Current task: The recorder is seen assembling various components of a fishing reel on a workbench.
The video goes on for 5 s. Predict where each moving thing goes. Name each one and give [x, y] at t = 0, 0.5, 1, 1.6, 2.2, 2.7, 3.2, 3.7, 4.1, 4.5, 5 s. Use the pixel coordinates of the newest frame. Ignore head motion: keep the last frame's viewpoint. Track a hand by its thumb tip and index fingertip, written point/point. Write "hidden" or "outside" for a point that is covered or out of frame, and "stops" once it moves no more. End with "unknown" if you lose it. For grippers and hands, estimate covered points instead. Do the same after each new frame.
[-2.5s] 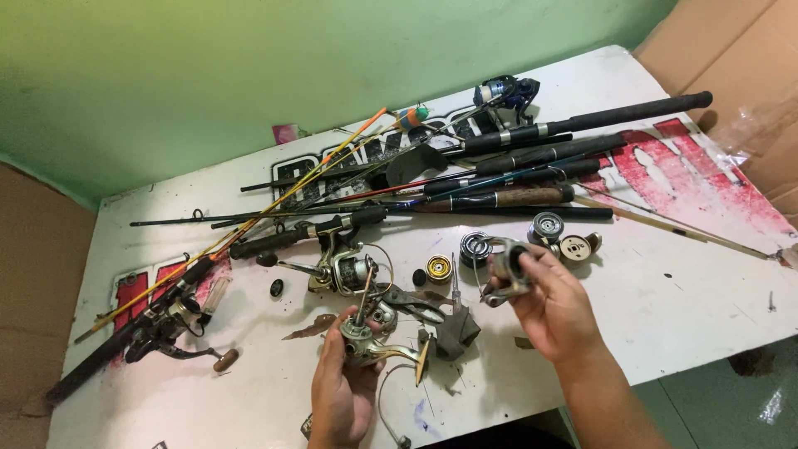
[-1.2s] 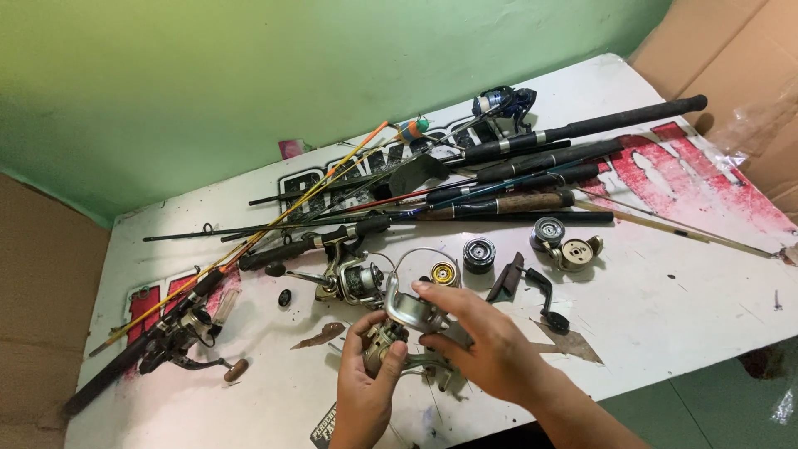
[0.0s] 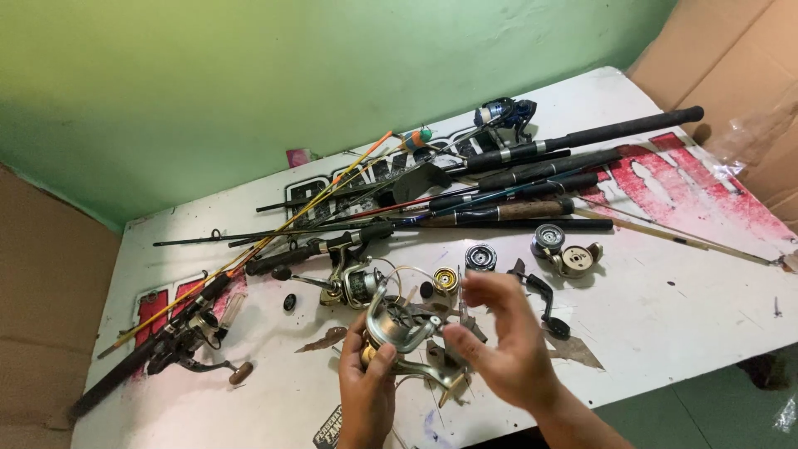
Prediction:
silver-gold spinning reel body: [384, 352] [403, 357] [395, 350] [392, 334] [389, 338] [387, 329] [387, 331] [395, 343] [388, 338] [385, 331] [382, 326]
silver reel rotor with bail wire: [397, 326] [422, 326] [421, 331] [423, 324] [423, 323] [445, 298] [417, 321] [405, 326] stops
left hand: [391, 353]/[378, 311] [385, 329]/[399, 318] [376, 322]/[405, 313] [400, 345]/[397, 314] [409, 349]/[389, 324] [396, 344]/[378, 318] [393, 335]/[393, 307] [391, 323]/[404, 297] [394, 325]/[393, 293] [390, 329]/[387, 296] [407, 343]/[385, 310]
right hand: [451, 333]/[462, 281] [423, 358]/[421, 310] [421, 359]/[416, 314] [426, 349]/[426, 305] [424, 349]/[422, 306] [452, 327]/[447, 280] [421, 352]/[420, 299] [410, 359]/[408, 314] [404, 355]/[409, 317] [405, 352]/[414, 308] [409, 351]/[418, 306]

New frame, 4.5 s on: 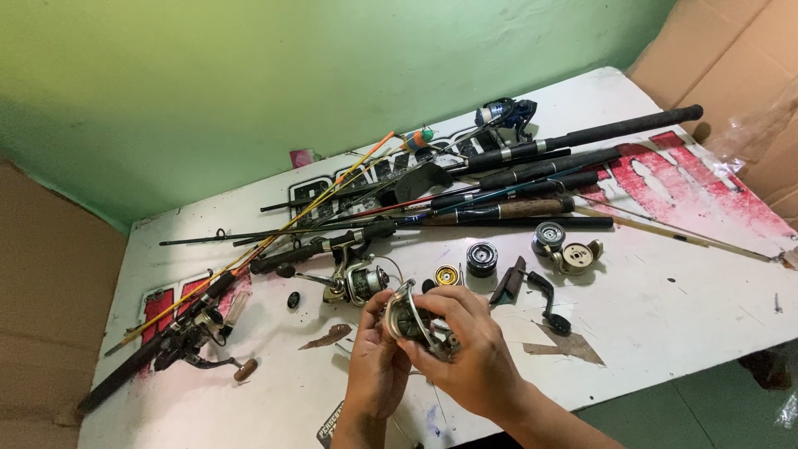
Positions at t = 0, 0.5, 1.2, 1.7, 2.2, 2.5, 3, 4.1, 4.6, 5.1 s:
silver-gold spinning reel body: [388, 327] [384, 322] [383, 329] [394, 342] [390, 350] [391, 350] [395, 347] [391, 342] [369, 345] [370, 354]
silver reel rotor with bail wire: [409, 318] [410, 316] [407, 322] [407, 324] [405, 326] [402, 325] [405, 320] [395, 308] [360, 316] [361, 329]
left hand: [392, 324]/[389, 293] [409, 339]/[387, 306] [411, 340]/[389, 310] [386, 330]/[392, 299] [381, 325]/[399, 305] [381, 331]/[399, 306] [382, 330]/[397, 308] [385, 329]/[389, 300] [337, 332]/[360, 312] [340, 336]/[354, 318]
right hand: [407, 346]/[416, 302] [410, 345]/[420, 301] [416, 353]/[413, 308] [418, 352]/[409, 308] [414, 353]/[406, 309] [410, 351]/[405, 309] [411, 348]/[408, 311] [405, 356]/[390, 323] [504, 284]/[503, 262] [468, 272]/[469, 249]

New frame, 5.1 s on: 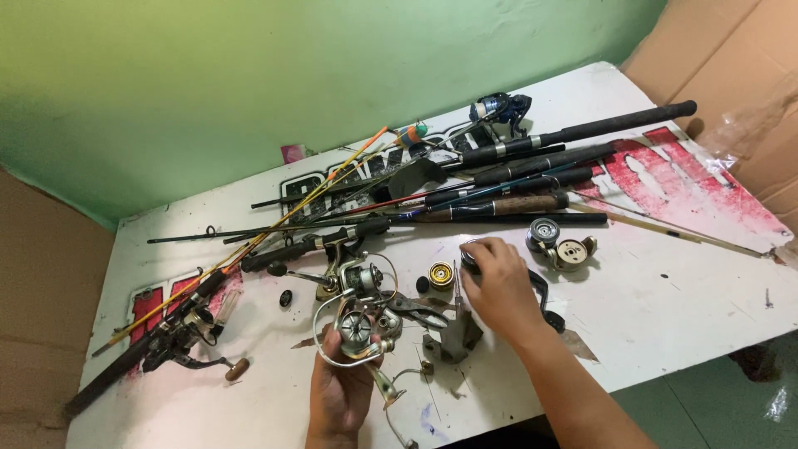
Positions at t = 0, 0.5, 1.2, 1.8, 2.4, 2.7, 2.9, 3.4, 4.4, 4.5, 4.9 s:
silver-gold spinning reel body: [364, 354] [369, 352] [387, 355] [386, 357] [388, 363] [387, 362] [392, 367] [369, 347] [377, 352] [375, 350] [374, 345]
silver reel rotor with bail wire: [355, 329] [365, 328] [381, 327] [380, 329] [379, 336] [378, 336] [382, 339] [360, 323] [373, 329] [373, 327] [380, 323]
black reel spool: [471, 259] [469, 260] [416, 320] [412, 325] [408, 334] [408, 339] [399, 339] [363, 312] [379, 316] [379, 315] [391, 314]
clear-handled screwdriver: [458, 292] [458, 292] [458, 292] [458, 292] [458, 292] [458, 292] [458, 292] [458, 292] [460, 288] [460, 283] [468, 274]
left hand: [334, 336]/[348, 318] [346, 334]/[357, 305] [366, 332]/[383, 296] [364, 330]/[382, 298] [363, 341]/[380, 304] [366, 344]/[371, 306] [364, 340]/[388, 302] [337, 334]/[364, 305] [356, 339]/[361, 302] [356, 338]/[363, 304] [373, 336]/[367, 306]
right hand: [463, 271]/[464, 247] [471, 276]/[474, 241] [419, 350]/[417, 293] [416, 355]/[412, 298] [409, 363]/[408, 306] [406, 366]/[417, 311] [394, 376]/[406, 309] [476, 290]/[471, 258] [461, 304]/[466, 280] [458, 300]/[465, 275] [480, 287]/[459, 274]

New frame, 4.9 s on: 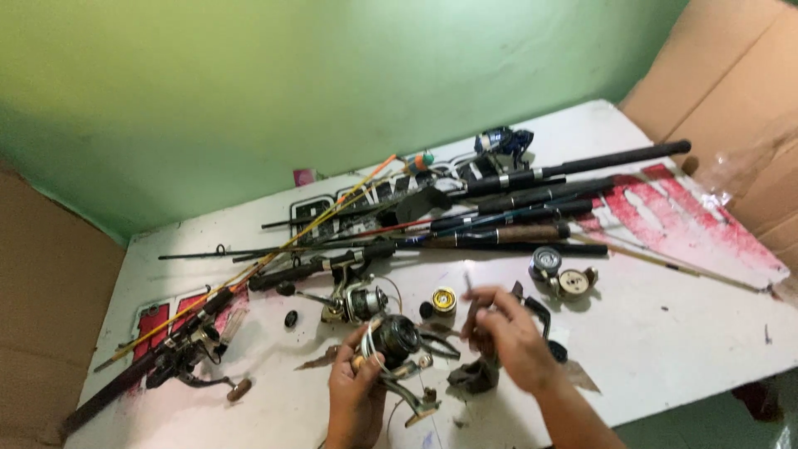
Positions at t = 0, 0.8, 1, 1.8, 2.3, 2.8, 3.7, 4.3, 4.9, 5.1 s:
silver-gold spinning reel body: [378, 368] [376, 368] [381, 371] [370, 370] [363, 372] [357, 369] [342, 374] [359, 364] [372, 351] [375, 351]
silver reel rotor with bail wire: [384, 345] [393, 350] [398, 349] [365, 346] [354, 350] [343, 346] [327, 349] [346, 338] [361, 327] [365, 325]
black reel spool: [397, 337] [411, 342] [416, 341] [369, 330] [357, 336] [343, 330] [324, 333] [346, 323] [360, 312] [365, 312]
clear-handled screwdriver: [473, 299] [451, 346] [463, 341] [492, 304] [491, 313] stops
grey-brown rag: [478, 364] [456, 381] [457, 372] [475, 361] [476, 364] [461, 373] [464, 370] stops
left hand: [377, 358]/[372, 328] [396, 366]/[384, 326] [401, 370]/[392, 333] [361, 362]/[361, 336] [351, 366]/[346, 336] [338, 358]/[341, 335] [322, 366]/[325, 338] [340, 352]/[342, 329] [359, 344]/[352, 324] [364, 344]/[360, 320]
right hand: [483, 312]/[463, 299] [429, 380]/[424, 333] [433, 370]/[428, 329] [503, 327]/[491, 290] [488, 326]/[479, 307] [452, 393]/[455, 365] [450, 338]/[446, 333] [453, 318]/[453, 314] [461, 321]/[459, 311] [467, 389]/[465, 357]

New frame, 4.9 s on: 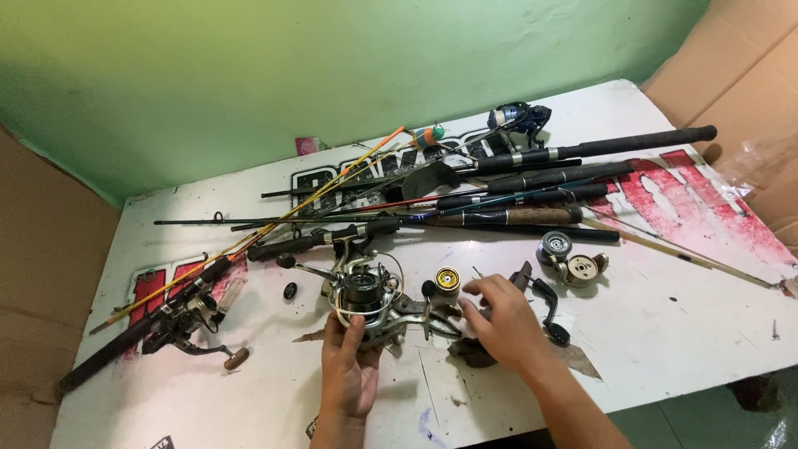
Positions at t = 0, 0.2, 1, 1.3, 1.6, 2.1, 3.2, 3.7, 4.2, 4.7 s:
silver-gold spinning reel body: [373, 328] [375, 328] [388, 300] [396, 305] [395, 312] [377, 319] [376, 329] [376, 331] [376, 335] [379, 343]
silver reel rotor with bail wire: [362, 303] [366, 302] [386, 273] [396, 278] [397, 289] [392, 306] [390, 315] [393, 319] [391, 321] [392, 331]
black reel spool: [362, 288] [366, 288] [389, 257] [403, 261] [404, 273] [410, 295] [408, 308] [410, 312] [410, 315] [415, 325]
grey-brown rag: [471, 350] [472, 348] [484, 296] [486, 313] [486, 310] [434, 313] [436, 327] [434, 327] [430, 327] [451, 341]
left hand: [360, 321]/[353, 300] [364, 320]/[361, 296] [387, 285]/[376, 263] [401, 292]/[388, 263] [401, 310]/[381, 269] [416, 327]/[387, 282] [411, 337]/[385, 288] [420, 336]/[387, 297] [413, 342]/[385, 297] [408, 355]/[399, 306]
right hand: [464, 302]/[463, 292] [467, 370]/[466, 338] [489, 290]/[487, 273] [486, 283]/[482, 262] [485, 290]/[475, 261] [445, 316]/[429, 291] [441, 329]/[431, 313] [430, 331]/[428, 318] [439, 333]/[432, 319] [447, 325]/[429, 310]

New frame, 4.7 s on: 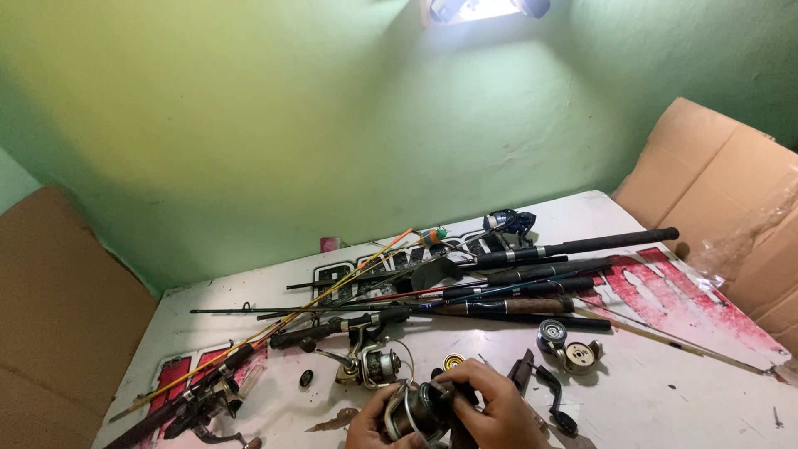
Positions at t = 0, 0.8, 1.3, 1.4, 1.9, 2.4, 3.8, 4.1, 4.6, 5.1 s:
black reel spool: [425, 407] [418, 421] [427, 409] [426, 407] [424, 396] [418, 403] [416, 397] [420, 402] stops
grey-brown rag: [456, 405] [438, 413] [448, 399] [450, 396] [444, 390] [434, 388] [435, 382] stops
left hand: [420, 437]/[410, 389] outside/[409, 400] [419, 433]/[413, 385] [420, 435]/[416, 388] [422, 428]/[401, 380] [437, 425]/[406, 387] [427, 417]/[399, 379] [431, 429]/[406, 382] [434, 430]/[408, 385] [439, 431]/[411, 389]
right hand: [455, 402]/[438, 386] [449, 417]/[434, 408] [455, 403]/[433, 388] [451, 406]/[436, 392] [449, 412]/[445, 405] [442, 414]/[438, 402] [445, 411]/[430, 394] [446, 410]/[434, 393] stops

